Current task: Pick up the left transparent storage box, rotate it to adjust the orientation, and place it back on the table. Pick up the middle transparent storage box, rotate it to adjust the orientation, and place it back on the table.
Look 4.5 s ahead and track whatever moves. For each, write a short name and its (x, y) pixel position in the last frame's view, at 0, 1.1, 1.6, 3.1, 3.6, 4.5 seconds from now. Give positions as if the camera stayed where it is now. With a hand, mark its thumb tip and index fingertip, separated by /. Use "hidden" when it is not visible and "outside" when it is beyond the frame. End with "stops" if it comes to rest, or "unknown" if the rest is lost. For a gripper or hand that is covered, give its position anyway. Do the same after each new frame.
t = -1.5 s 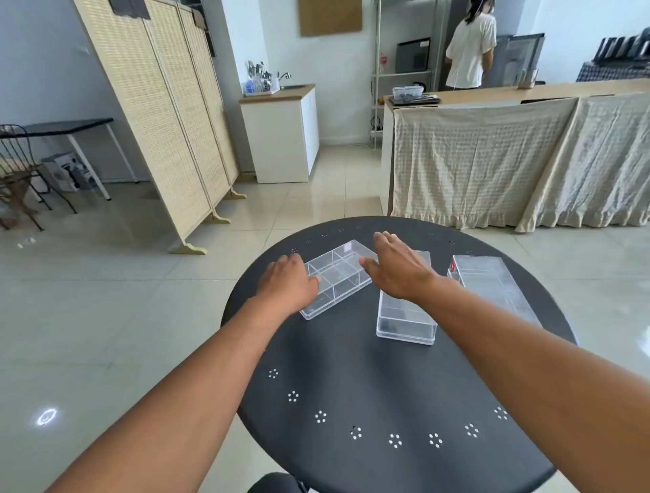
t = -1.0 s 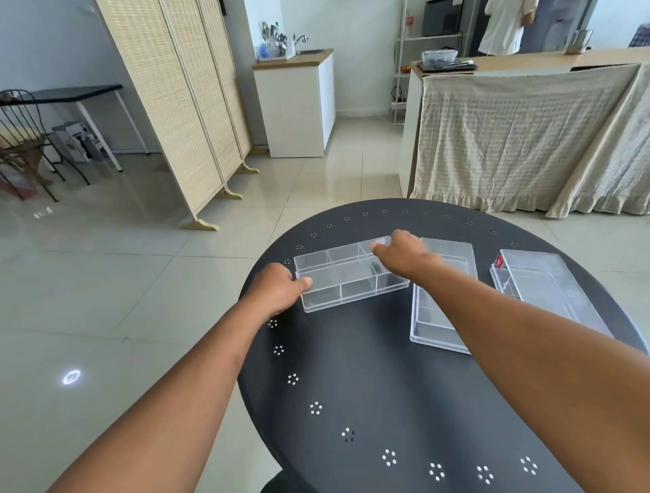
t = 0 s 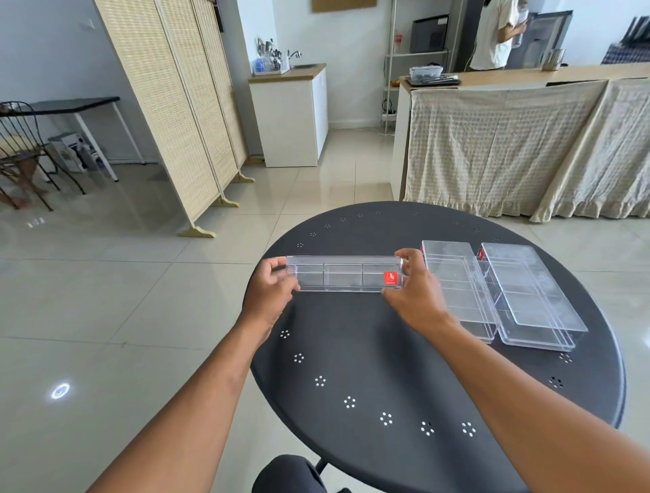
transparent storage box: (457, 290) (457, 290) (463, 300) (413, 318) (396, 325) (396, 328)
left hand: (297, 278)/(293, 265) (309, 250)/(304, 236) (436, 311)/(418, 326) (357, 341)/(345, 302) (349, 354)/(334, 309) (505, 253)/(498, 232)
right hand: (388, 292)/(396, 259) (418, 248)/(424, 245) (461, 328)/(454, 329) (464, 346)/(477, 308) (450, 364)/(460, 321) (547, 308)/(557, 311)

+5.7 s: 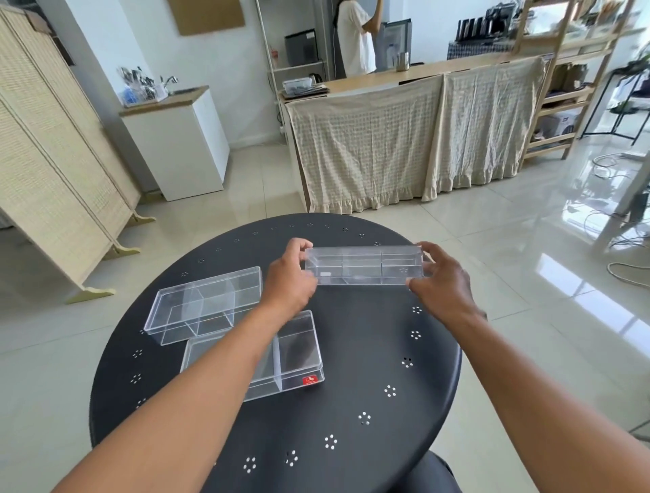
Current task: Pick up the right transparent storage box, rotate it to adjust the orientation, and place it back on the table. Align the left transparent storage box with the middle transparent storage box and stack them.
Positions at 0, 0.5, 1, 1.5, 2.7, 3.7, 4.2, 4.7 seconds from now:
transparent storage box: (205, 305) (205, 305) (205, 305) (204, 306) (211, 264) stops
transparent storage box: (259, 358) (259, 358) (259, 358) (259, 358) (259, 358) (254, 362) (203, 300) (210, 296)
transparent storage box: (364, 265) (367, 281) stops
left hand: (310, 280)/(310, 250) (320, 293)/(317, 277) (193, 281)/(202, 274) (146, 323)/(148, 325) (161, 274)/(156, 284) (180, 375)/(188, 393) (134, 311)/(138, 324) (154, 305)/(152, 312)
right hand: (416, 282)/(415, 248) (404, 288)/(416, 267) (335, 267)/(338, 258) (253, 283)/(260, 297) (250, 240)/(254, 251) (308, 327)/(308, 340) (259, 272)/(262, 294) (257, 270)/(255, 284)

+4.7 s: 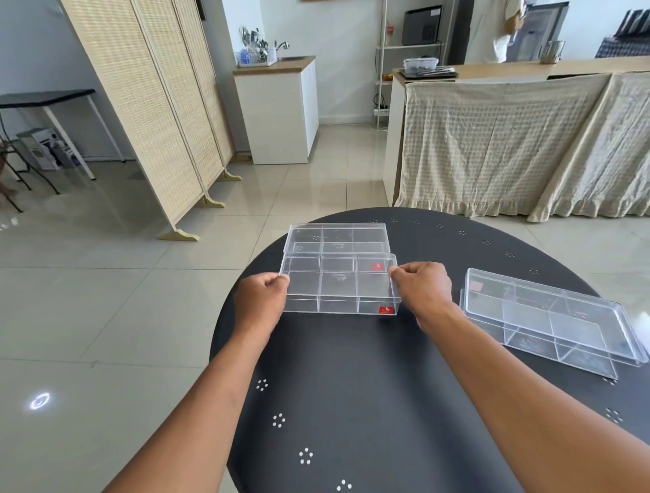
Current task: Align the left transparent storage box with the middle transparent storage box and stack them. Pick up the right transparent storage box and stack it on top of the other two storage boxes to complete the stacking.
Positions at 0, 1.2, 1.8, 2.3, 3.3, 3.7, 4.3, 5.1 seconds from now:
transparent storage box: (548, 321) (548, 321) (539, 319) (503, 359) (432, 385) (338, 353) (335, 333) (333, 330)
left hand: (283, 278)/(280, 285) (367, 283)/(373, 295) (487, 312)/(478, 326) (430, 333)/(427, 343) (373, 395)/(359, 431) (272, 356)/(271, 363) (278, 322)/(276, 335) (274, 314)/(273, 327)
right hand: (397, 268)/(390, 283) (569, 250)/(561, 267) (626, 327)/(613, 342) (592, 382)/(622, 410) (493, 356)/(507, 375) (422, 347)/(442, 380) (408, 334)/(430, 373) (405, 326)/(414, 361)

